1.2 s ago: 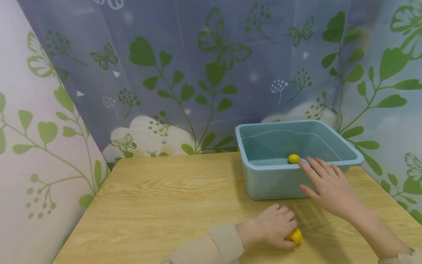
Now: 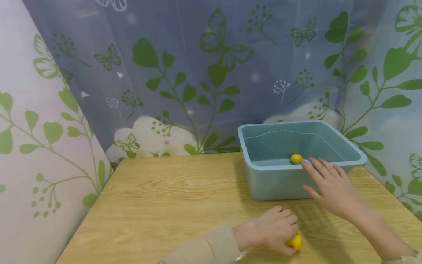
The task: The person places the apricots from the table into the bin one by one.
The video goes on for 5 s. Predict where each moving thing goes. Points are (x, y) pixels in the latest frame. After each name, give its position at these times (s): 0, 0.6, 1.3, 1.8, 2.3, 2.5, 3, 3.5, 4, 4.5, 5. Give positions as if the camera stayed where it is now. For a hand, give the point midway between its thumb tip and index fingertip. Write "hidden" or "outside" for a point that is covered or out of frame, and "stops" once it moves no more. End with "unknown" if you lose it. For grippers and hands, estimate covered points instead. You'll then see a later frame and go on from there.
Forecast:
yellow apricot: (295, 242) (294, 243) (282, 229) (272, 211) (264, 196) (262, 189) (257, 173) (258, 159) (264, 150) (266, 145) hidden
left hand: (289, 236) (288, 238) (276, 223) (267, 207) (260, 193) (258, 187) (253, 172) (254, 159) (260, 152) (261, 146) unknown

